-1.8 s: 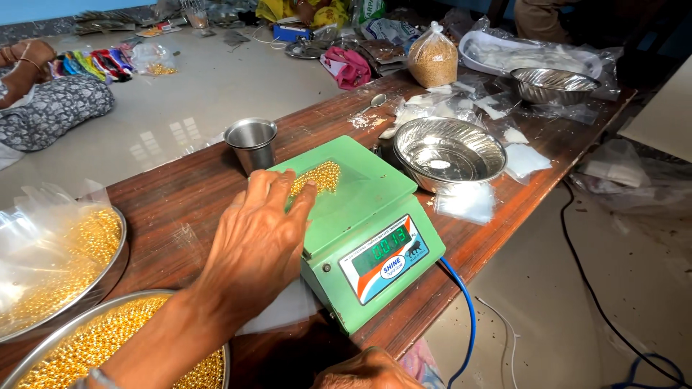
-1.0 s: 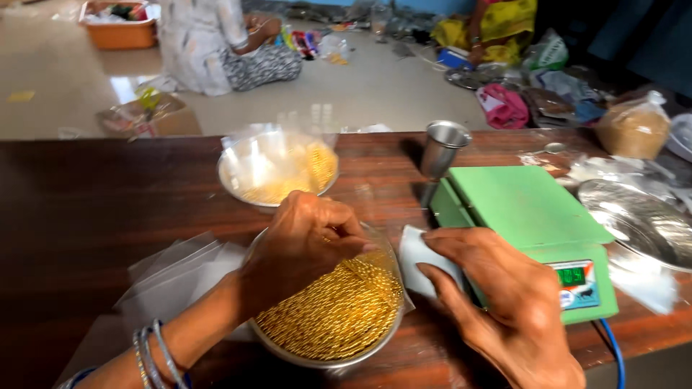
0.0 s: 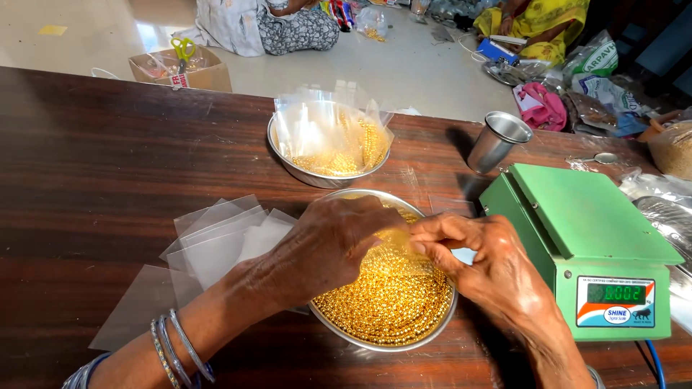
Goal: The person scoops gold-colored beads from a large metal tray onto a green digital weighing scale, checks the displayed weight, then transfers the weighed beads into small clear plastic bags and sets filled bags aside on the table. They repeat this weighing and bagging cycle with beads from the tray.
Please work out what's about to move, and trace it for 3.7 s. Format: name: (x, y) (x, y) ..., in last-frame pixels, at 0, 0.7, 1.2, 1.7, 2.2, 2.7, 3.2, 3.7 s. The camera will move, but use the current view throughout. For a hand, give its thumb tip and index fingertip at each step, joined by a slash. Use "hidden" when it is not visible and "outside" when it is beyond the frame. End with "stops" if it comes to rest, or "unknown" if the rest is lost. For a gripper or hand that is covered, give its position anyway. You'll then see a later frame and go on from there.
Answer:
small clear plastic bag of gold beads: (394, 253) (394, 253) (389, 277) (397, 271) (404, 266) (393, 226) (411, 245) (558, 212)
left hand: (378, 241)/(407, 220) (371, 265)/(386, 244) (364, 271)/(365, 260) (370, 264)/(375, 214) (387, 262)/(379, 245) (359, 227)/(353, 235) (400, 215)/(396, 233) (547, 208)/(536, 209)
right hand: (418, 247)/(415, 236) (411, 242)/(416, 237) (402, 266)/(381, 252) (388, 235)/(372, 227) (406, 243)/(394, 239) (445, 233)/(438, 222) (456, 257)/(459, 238) (607, 214)/(606, 210)

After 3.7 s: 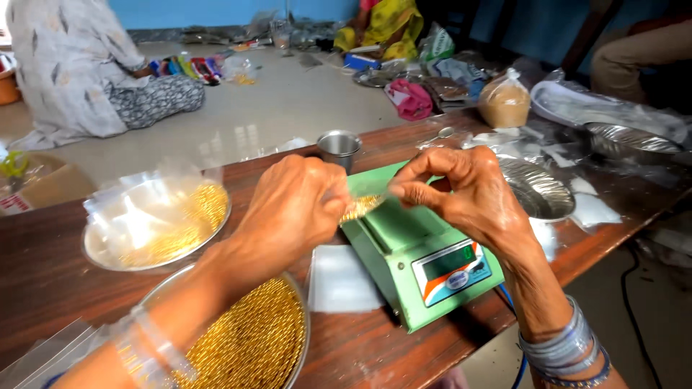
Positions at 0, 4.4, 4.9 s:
small clear plastic bag of gold beads: (362, 205) (406, 180) (406, 180)
left hand: (345, 208)/(341, 211) (359, 216)/(387, 175) (342, 215)/(376, 164)

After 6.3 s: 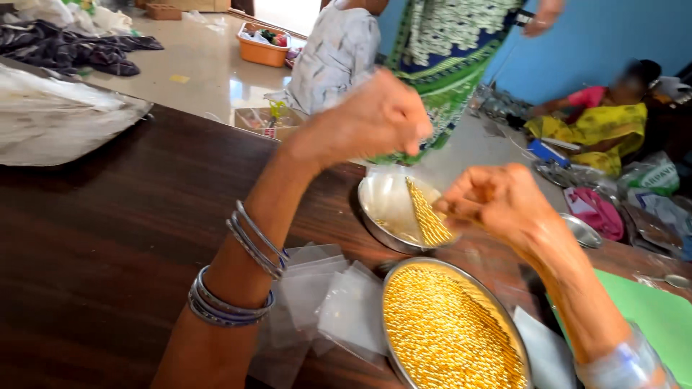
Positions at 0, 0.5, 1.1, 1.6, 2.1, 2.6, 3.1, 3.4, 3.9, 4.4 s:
small clear plastic bag of gold beads: (429, 214) (374, 200) (391, 206) hidden hidden hidden hidden hidden hidden hidden
small clear plastic bag: hidden hidden hidden hidden (540, 357) (550, 377) (540, 320) (550, 331) stops
left hand: (423, 145)/(419, 150) (404, 103)/(384, 113) (371, 172)/(364, 165) (385, 207)/(373, 201) (381, 201)/(360, 203) (556, 292)/(548, 294) (536, 279)/(515, 277) (543, 291)/(525, 287) (555, 309)/(550, 292) (549, 311)/(542, 296)
right hand: (449, 205)/(447, 204) (382, 201)/(381, 198) (399, 206)/(410, 196) outside outside/(550, 372) (609, 341)/(599, 323) (550, 361)/(526, 352) (541, 370)/(531, 381) (558, 363)/(546, 364) (547, 356)/(538, 361)

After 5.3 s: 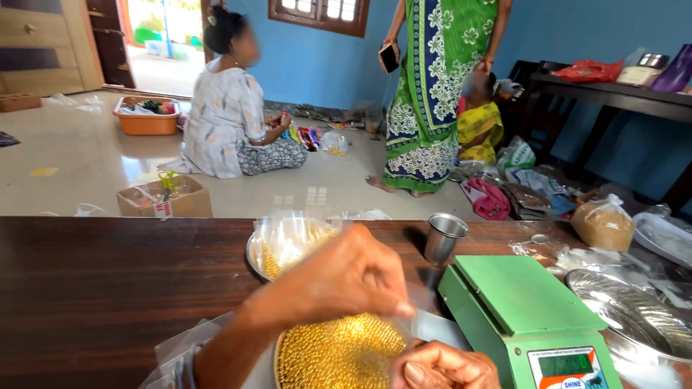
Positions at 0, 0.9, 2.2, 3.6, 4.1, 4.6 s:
small clear plastic bag: (389, 337) (428, 369) hidden hidden hidden hidden
left hand: (408, 324)/(397, 317) (449, 352)/(425, 356) (409, 363)/(420, 333) outside/(425, 361) outside/(449, 386) (384, 362)/(379, 351)
right hand: (407, 366)/(406, 375) (439, 379)/(412, 384) (434, 361)/(442, 360) unknown

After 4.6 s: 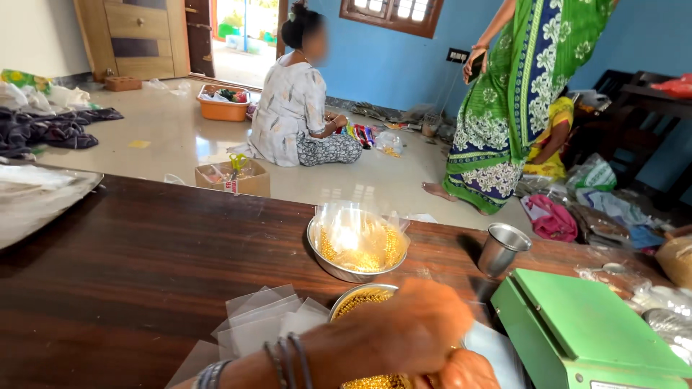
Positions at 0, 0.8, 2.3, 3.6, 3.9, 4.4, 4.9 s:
small clear plastic bag: hidden (395, 348) (412, 362) (417, 365) (418, 364) (415, 372) (427, 356)
left hand: (437, 353)/(432, 342) (357, 344)/(360, 324) (396, 365)/(387, 335) (402, 373)/(401, 337) (400, 375)/(392, 347) (392, 348)/(395, 342) (403, 364)/(386, 351)
right hand: outside/(413, 365) (446, 386)/(443, 346) (424, 316)/(417, 317) (442, 317)/(417, 331) (443, 328)/(436, 323) (444, 373)/(430, 351) (443, 335)/(435, 329)

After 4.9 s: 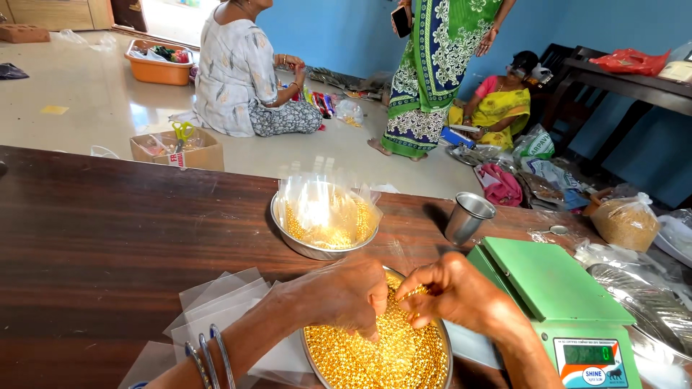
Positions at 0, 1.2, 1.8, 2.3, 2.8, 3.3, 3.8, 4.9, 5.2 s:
small clear plastic bag: (394, 330) (384, 340) (389, 327) (377, 320) (388, 316) (444, 312) (467, 315) (422, 335) (480, 341)
left hand: (370, 340)/(352, 329) (378, 353)/(361, 325) (370, 343)/(340, 318) (367, 297)/(366, 301) (389, 276)/(384, 279) (435, 301)/(420, 296) (453, 307)/(447, 301) (415, 318)/(407, 314) (453, 309)/(441, 313)
right hand: (407, 307)/(399, 302) (390, 323)/(374, 307) (410, 299)/(407, 299) (430, 300)/(424, 283) (421, 303)/(422, 304) (472, 324)/(469, 320) (506, 297)/(502, 302) (447, 330)/(439, 319) (510, 325)/(505, 329)

